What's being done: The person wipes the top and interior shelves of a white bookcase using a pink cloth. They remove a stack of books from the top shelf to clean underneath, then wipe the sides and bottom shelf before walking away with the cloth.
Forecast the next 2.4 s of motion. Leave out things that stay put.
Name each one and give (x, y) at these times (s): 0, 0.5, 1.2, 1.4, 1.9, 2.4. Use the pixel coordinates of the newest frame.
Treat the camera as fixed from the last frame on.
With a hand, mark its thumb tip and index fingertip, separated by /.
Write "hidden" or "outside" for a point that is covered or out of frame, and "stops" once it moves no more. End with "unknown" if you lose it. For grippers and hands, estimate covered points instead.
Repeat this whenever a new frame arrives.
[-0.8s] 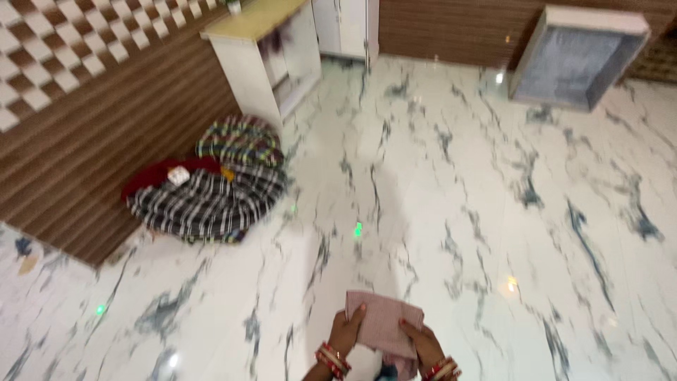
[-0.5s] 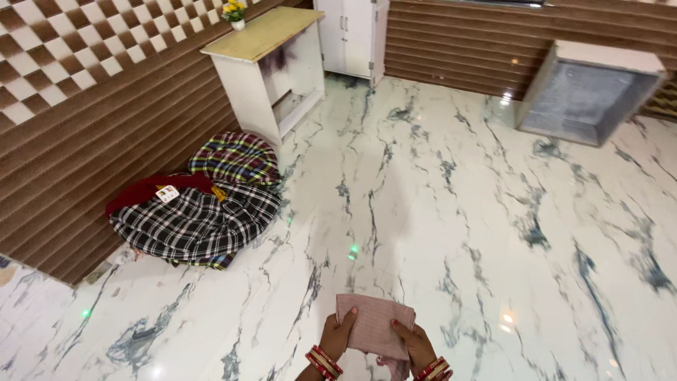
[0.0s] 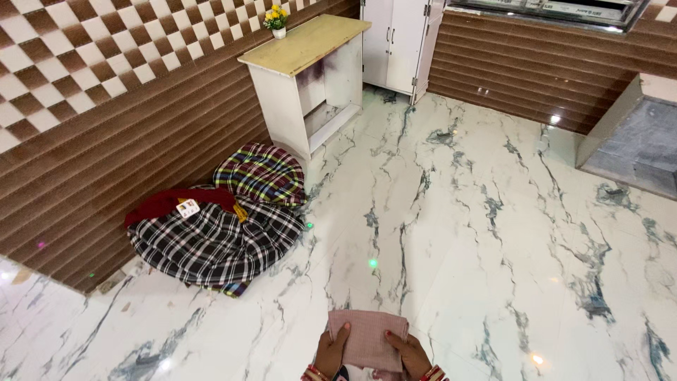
pink cloth: (367, 339) (380, 240) (397, 151) (390, 145) (384, 85) (385, 68)
left hand: (347, 323)/(355, 329) (362, 225)/(367, 239) (378, 147)/(378, 163) (371, 142)/(374, 155) (369, 84)/(376, 95) (373, 63)/(378, 73)
right hand: (388, 329)/(383, 330) (395, 236)/(390, 243) (414, 139)/(408, 146) (405, 132)/(401, 139) (395, 81)/(401, 74) (402, 68)/(401, 68)

